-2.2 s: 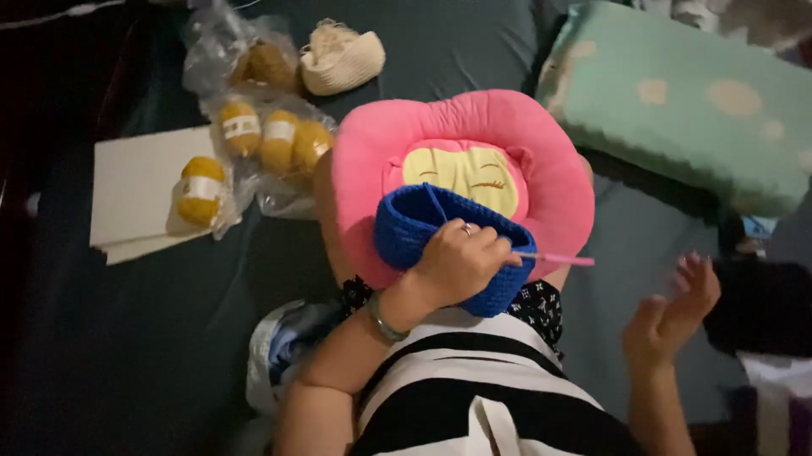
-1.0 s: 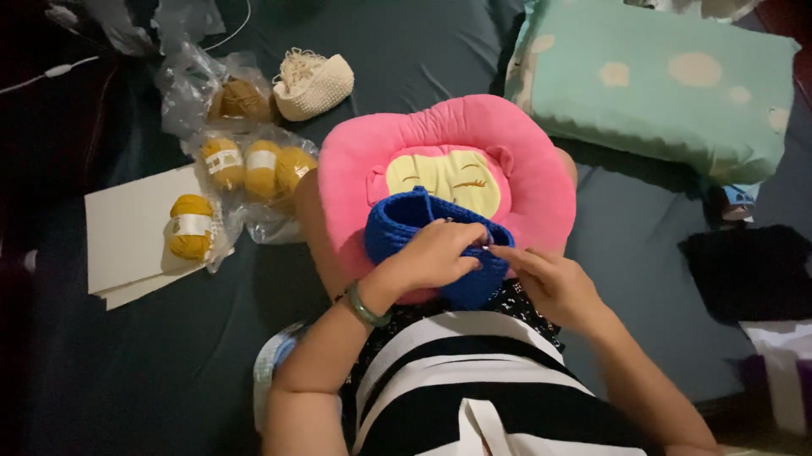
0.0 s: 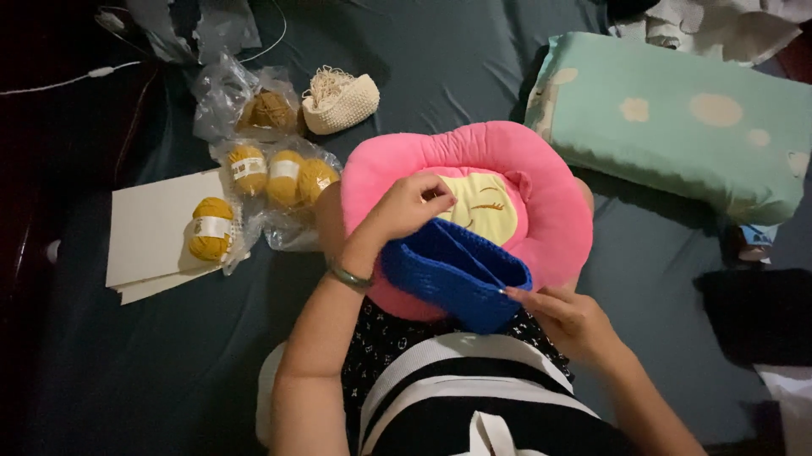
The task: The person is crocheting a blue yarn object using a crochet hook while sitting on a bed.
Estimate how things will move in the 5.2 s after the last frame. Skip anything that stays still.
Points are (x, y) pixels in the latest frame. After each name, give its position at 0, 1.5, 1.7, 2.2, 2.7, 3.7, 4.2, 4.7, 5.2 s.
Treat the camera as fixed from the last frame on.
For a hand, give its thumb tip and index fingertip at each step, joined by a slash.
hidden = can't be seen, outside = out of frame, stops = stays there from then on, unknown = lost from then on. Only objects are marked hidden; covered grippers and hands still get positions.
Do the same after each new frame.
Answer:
blue crocheted pouch: (454, 275) (466, 215) (470, 210) (474, 217) (472, 217) (468, 239) (468, 241) (475, 254) (468, 267)
pink-handled crochet hook: (524, 296) (537, 219) (540, 218) (543, 226) (541, 223) (539, 245) (540, 248) (549, 254) (551, 271)
small white paper label: hidden (439, 40) (435, 42) (427, 54) (430, 76) (448, 92) (446, 101) (418, 85) (330, 85)
left hand: (454, 201)/(452, 200) (438, 56)/(439, 50) (436, 62)/(440, 44) (424, 63)/(423, 47) (427, 82)/(427, 79) (452, 95)/(449, 95) (451, 103)/(445, 103) (418, 89)/(419, 91) (317, 85)/(325, 85)
right hand: (531, 306)/(508, 293) (541, 228)/(526, 218) (544, 225)/(529, 214) (543, 233)/(530, 229) (541, 230)/(528, 224) (540, 254)/(526, 242) (541, 258)/(529, 246) (548, 263)/(537, 263) (547, 278)/(559, 277)

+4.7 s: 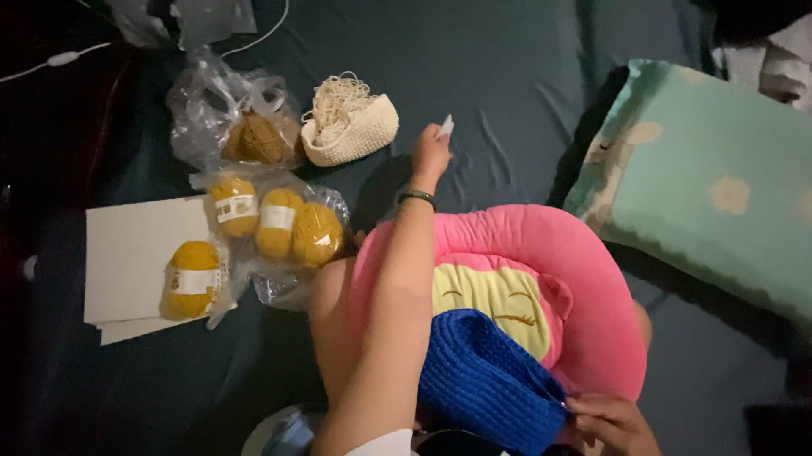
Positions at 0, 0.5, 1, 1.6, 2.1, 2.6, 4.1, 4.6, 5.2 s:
blue crocheted pouch: (488, 380) (479, 377) (481, 370) (481, 397) (481, 441) outside (489, 384) (492, 406) (494, 400)
pink-handled crochet hook: (579, 409) (577, 415) (575, 391) (579, 423) outside outside (566, 437) (570, 448) (568, 445)
small white paper label: (445, 129) (336, 126) hidden hidden hidden hidden hidden hidden hidden
pink cushion with a yellow face: (495, 310) (495, 310) (495, 310) (494, 315) (493, 332) (485, 359) stops
left hand: (444, 135)/(446, 136) (320, 126)/(330, 125) (366, 152)/(375, 152) (401, 295)/(398, 237) (412, 297)/(402, 275) (515, 437)/(532, 436) (530, 410)/(518, 399) (532, 429)/(531, 410) (531, 432)/(535, 411)
right hand: (576, 421)/(562, 416) (570, 422)/(585, 428) (573, 404)/(558, 388) (586, 437)/(568, 419) outside outside/(553, 451) (578, 450)/(549, 423) outside/(555, 436) outside/(556, 446)

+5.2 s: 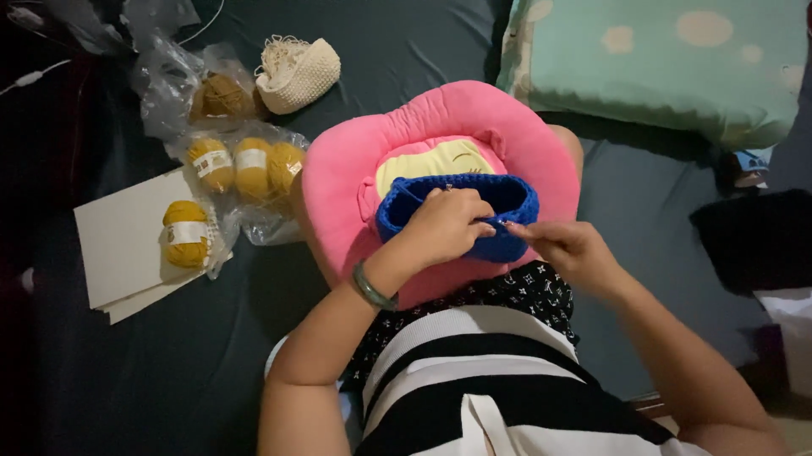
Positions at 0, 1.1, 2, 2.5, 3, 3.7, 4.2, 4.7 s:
blue crocheted pouch: (458, 218) (450, 216) (455, 261) (459, 268) (458, 266) (461, 265) (463, 259) (454, 261)
pink-handled crochet hook: (525, 231) (507, 228) (541, 264) (537, 285) (533, 288) (535, 287) (516, 274) (522, 281)
left hand: (493, 229)/(494, 218) (486, 236)/(478, 216) (496, 295)/(489, 264) (495, 316)/(495, 295) (493, 310)/(490, 288) (490, 307)/(486, 285) (492, 291)/(488, 271) (476, 305)/(481, 280)
right hand: (532, 244)/(515, 233) (512, 243)/(501, 208) (553, 273)/(550, 276) (545, 284)/(537, 288) (535, 291)/(528, 294) (534, 289)/(536, 301) (516, 276)/(490, 258) (531, 281)/(518, 284)

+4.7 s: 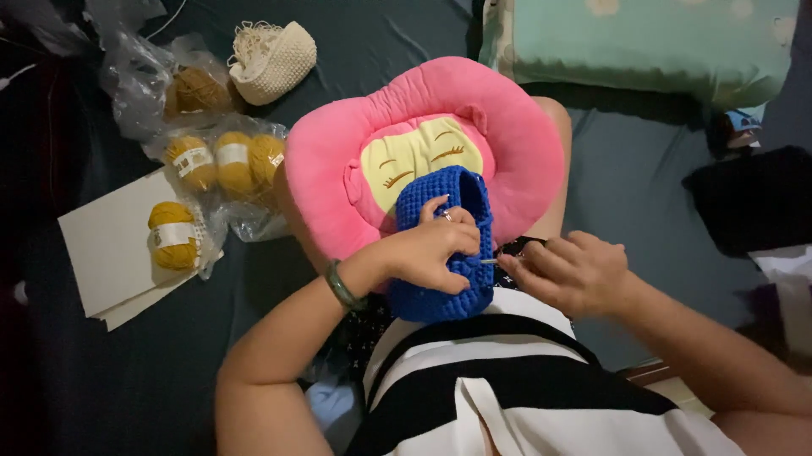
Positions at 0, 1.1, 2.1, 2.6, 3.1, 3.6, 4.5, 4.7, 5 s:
blue crocheted pouch: (443, 246) (456, 243) (458, 240) (456, 233) (448, 246) (451, 249) (460, 231) (457, 237) (447, 243)
pink-handled crochet hook: (513, 261) (519, 249) (510, 242) (510, 224) (554, 240) (525, 269) (525, 225) stops
left hand: (469, 288)/(472, 263) (487, 272)/(474, 248) (484, 266)/(471, 244) (481, 238)/(473, 222) (488, 282)/(474, 258) (484, 284)/(481, 263) (494, 236)/(488, 219) (497, 236)/(489, 220) (489, 247)/(479, 225)
right hand: (522, 261)/(508, 265) (516, 251)/(494, 240) (505, 244)/(502, 241) (515, 224)/(494, 212) (526, 250)/(526, 255) (519, 267)/(521, 278) (525, 225)/(502, 204) (524, 224)/(510, 211) (519, 236)/(511, 217)

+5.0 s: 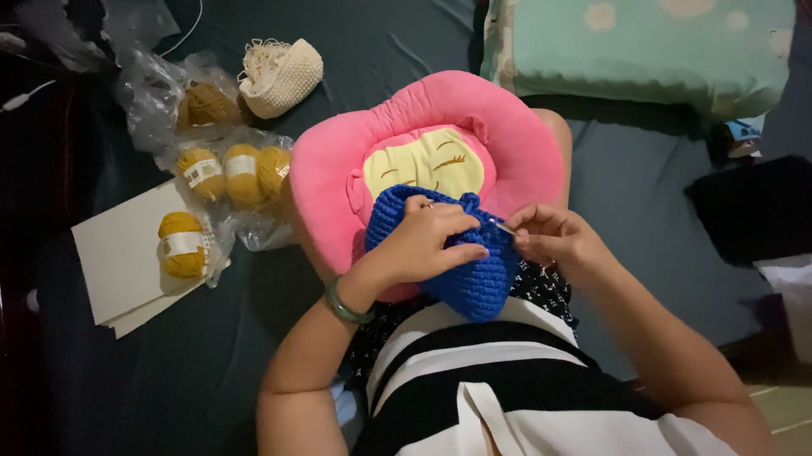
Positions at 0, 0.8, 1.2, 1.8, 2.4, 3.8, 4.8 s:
pink-handled crochet hook: (520, 236) (516, 245) (519, 256) (516, 241) (525, 231) (512, 240) (523, 227)
left hand: (488, 254)/(478, 233) (486, 255)/(479, 238) (478, 271)/(476, 252) (477, 260)/(470, 249) (491, 246)/(481, 232) (484, 249)/(483, 224) (457, 219)/(453, 185)
right hand: (517, 244)/(510, 225) (514, 241)/(508, 231) (520, 264)/(513, 254) (513, 251)/(495, 234) (553, 246)/(528, 238) (517, 246)/(490, 226) (491, 243)/(490, 230)

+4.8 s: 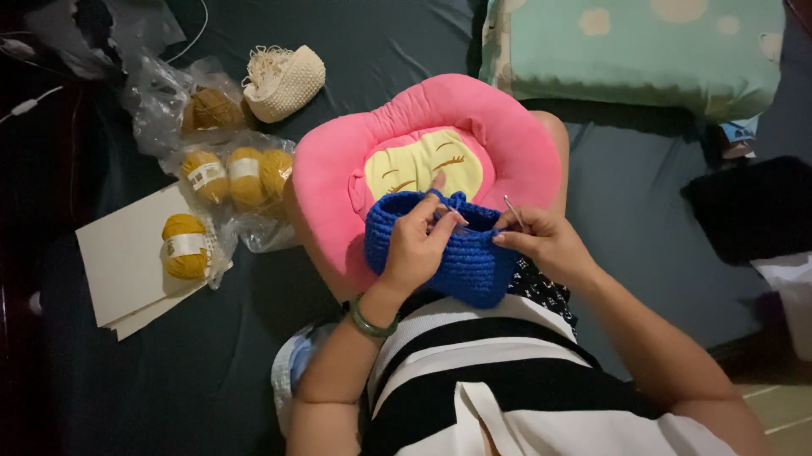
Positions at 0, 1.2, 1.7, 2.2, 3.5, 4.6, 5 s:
pink-handled crochet hook: (521, 222) (527, 244) (510, 241) (522, 222) (510, 230) (515, 248) (503, 254)
left hand: (457, 213)/(453, 181) (494, 246)/(497, 236) (492, 248)/(495, 219) (493, 251)/(485, 236) (451, 223)/(444, 219) (487, 257)/(490, 224) (475, 257)/(481, 231)
right hand: (491, 237)/(490, 224) (532, 244)/(519, 239) (510, 243)/(488, 219) (523, 232)/(506, 215) (505, 245)/(494, 225) (513, 256)/(506, 249) (498, 260)/(492, 255)

